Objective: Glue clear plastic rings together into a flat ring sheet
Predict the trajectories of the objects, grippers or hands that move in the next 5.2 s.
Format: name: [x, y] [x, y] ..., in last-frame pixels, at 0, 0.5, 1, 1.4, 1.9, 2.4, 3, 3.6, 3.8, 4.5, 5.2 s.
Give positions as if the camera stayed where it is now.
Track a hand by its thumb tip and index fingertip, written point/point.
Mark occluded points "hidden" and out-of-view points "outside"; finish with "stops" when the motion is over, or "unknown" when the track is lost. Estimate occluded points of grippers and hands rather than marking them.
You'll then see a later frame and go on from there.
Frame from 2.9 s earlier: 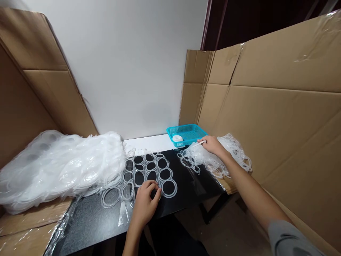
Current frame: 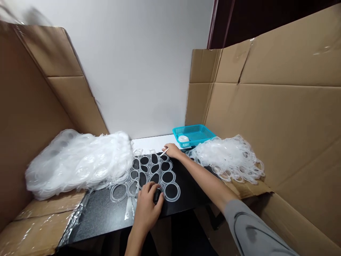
white pen-shaped tool: [164, 151] [165, 136] [183, 164] [184, 160] [180, 157] [180, 163] [180, 167] [188, 156] [189, 153] [189, 157] [193, 153]
clear plastic ring sheet: [150, 176] [146, 170] [151, 168] [154, 170] stops
left hand: [161, 193]/[162, 188] [159, 178]/[156, 169] [164, 175]/[158, 165] [173, 187]/[175, 184] [172, 189]/[175, 184] [172, 190]/[175, 183] [172, 191]/[176, 183] [171, 191]/[175, 189] [171, 191]/[175, 188] [175, 169]/[174, 169] [175, 171]/[177, 173]
right hand: [162, 151]/[163, 151] [163, 137]/[163, 136] [169, 168]/[172, 169] [173, 167]/[174, 165] [173, 167]/[174, 167] [174, 174]/[174, 175] [175, 177]/[173, 180] [179, 156]/[174, 158] [181, 153]/[177, 154] [178, 158]/[173, 160] [181, 157]/[178, 161]

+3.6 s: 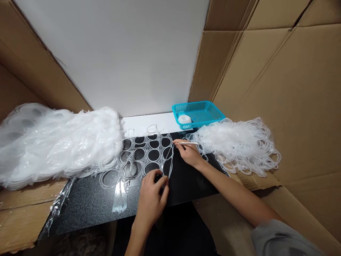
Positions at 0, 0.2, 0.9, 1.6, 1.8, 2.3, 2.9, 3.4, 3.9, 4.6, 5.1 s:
white pen-shaped tool: [186, 143] [188, 139] [188, 144] [194, 141] [194, 142] [194, 140] [182, 142] [181, 143] [179, 158] [181, 144] [182, 145]
left hand: [165, 183]/[169, 181] [164, 183]/[168, 180] [170, 158]/[169, 157] [169, 160]/[172, 162] [171, 164]/[173, 166] [171, 167]/[172, 162] [172, 173]/[176, 168] [173, 173]/[176, 168] [174, 173]/[176, 166] [171, 173]/[174, 172] [173, 174]/[175, 172]
right hand: [175, 143]/[170, 144] [178, 139]/[173, 139] [174, 145]/[168, 147] [178, 146]/[174, 149] [178, 147]/[174, 151] [179, 140]/[173, 141] [171, 153]/[169, 156] [171, 154]/[169, 157] [169, 160]/[166, 163] [170, 158]/[169, 160] [171, 159]/[170, 161]

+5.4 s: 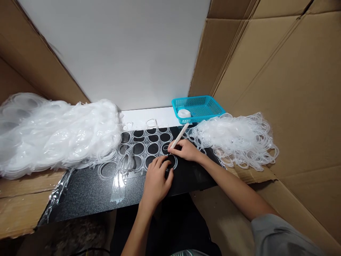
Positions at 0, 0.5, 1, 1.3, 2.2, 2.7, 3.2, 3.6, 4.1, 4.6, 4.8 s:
white pen-shaped tool: [179, 137] [180, 137] [180, 137] [182, 145] [180, 150] [181, 144] [171, 123] [175, 135] stops
left hand: [170, 169]/[173, 165] [170, 169]/[173, 165] [171, 169]/[173, 164] [175, 169]/[175, 159] [176, 169]/[173, 160] [173, 167]/[172, 169] [169, 169]/[170, 174] [169, 162]/[173, 158] [167, 166]/[170, 157] stops
right hand: [168, 151]/[168, 152] [168, 150]/[169, 152] [169, 150]/[169, 152] [169, 153]/[167, 155] [167, 153]/[164, 156] [168, 143]/[164, 144] [167, 121]/[161, 122] [164, 142]/[160, 144] [164, 146]/[161, 148] stops

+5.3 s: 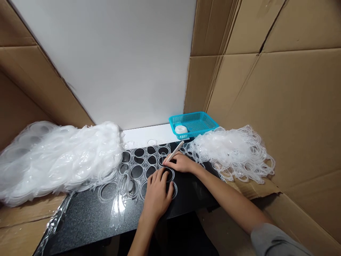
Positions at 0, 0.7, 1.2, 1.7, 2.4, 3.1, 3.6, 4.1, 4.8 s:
white pen-shaped tool: [174, 152] [177, 155] [177, 145] [182, 143] [174, 152] [174, 153] [173, 161] [179, 156] [177, 157]
clear plastic ring sheet: [144, 174] [144, 175] [145, 176] [142, 177] [136, 181] [136, 183] stops
left hand: [170, 182]/[171, 173] [171, 185]/[172, 180] [165, 200]/[166, 203] [157, 194]/[153, 205] [166, 182]/[167, 175] [166, 183]/[168, 175] [166, 184]/[169, 174] [164, 184]/[169, 179] [164, 183]/[168, 179]
right hand: [164, 163]/[163, 166] [165, 158]/[161, 159] [169, 144]/[165, 144] [172, 144]/[167, 145] [163, 165]/[163, 167] [164, 166]/[164, 168] [164, 169]/[161, 172] [166, 165]/[164, 166] [165, 168]/[164, 169]

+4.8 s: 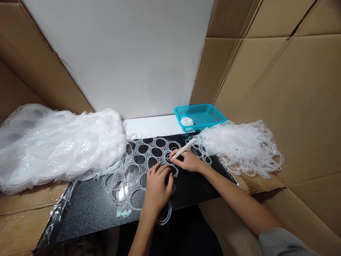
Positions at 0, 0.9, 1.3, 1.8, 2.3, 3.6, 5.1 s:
white pen-shaped tool: [183, 149] [183, 160] [188, 148] [198, 138] [184, 144] [182, 146] [177, 160]
left hand: [169, 174]/[174, 171] [172, 175]/[174, 172] [174, 180]/[173, 186] [161, 182]/[159, 196] [176, 175]/[178, 168] [175, 173]/[178, 165] [176, 175]/[178, 164]
right hand: [171, 160]/[170, 161] [171, 156]/[167, 156] [177, 146]/[173, 147] [188, 133]/[184, 133] [172, 153]/[170, 155] [170, 157]/[170, 158] [172, 158]/[168, 159]

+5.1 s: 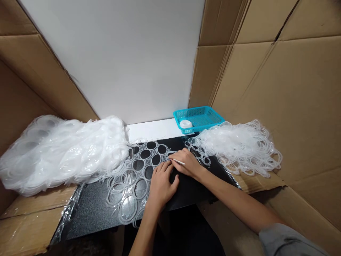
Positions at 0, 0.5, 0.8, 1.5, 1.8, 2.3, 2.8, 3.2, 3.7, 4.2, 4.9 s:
white pen-shaped tool: [177, 161] [183, 148] [183, 149] [184, 148] [183, 148] [181, 162] [198, 133] [200, 139] [195, 150] [217, 140] [192, 141]
single clear plastic ring: hidden hidden hidden hidden hidden hidden [189, 138] [179, 152] [171, 167] [168, 165] [165, 144]
left hand: [176, 175]/[178, 165] [175, 175]/[176, 167] [176, 175]/[177, 167] [174, 176]/[175, 168] [174, 176]/[176, 168] [174, 176]/[175, 170] [173, 180]/[176, 174] [168, 183]/[171, 173] [175, 165]/[174, 168] [170, 162]/[170, 167] [171, 144]/[169, 144]
right hand: [172, 160]/[169, 161] [173, 157]/[171, 159] [172, 158]/[171, 160] [172, 158]/[170, 160] [171, 159]/[169, 161] [171, 159]/[168, 160] [190, 132]/[186, 133] [181, 146]/[179, 146] [177, 160]/[176, 160] [196, 134]/[191, 133] [190, 132]/[189, 132]

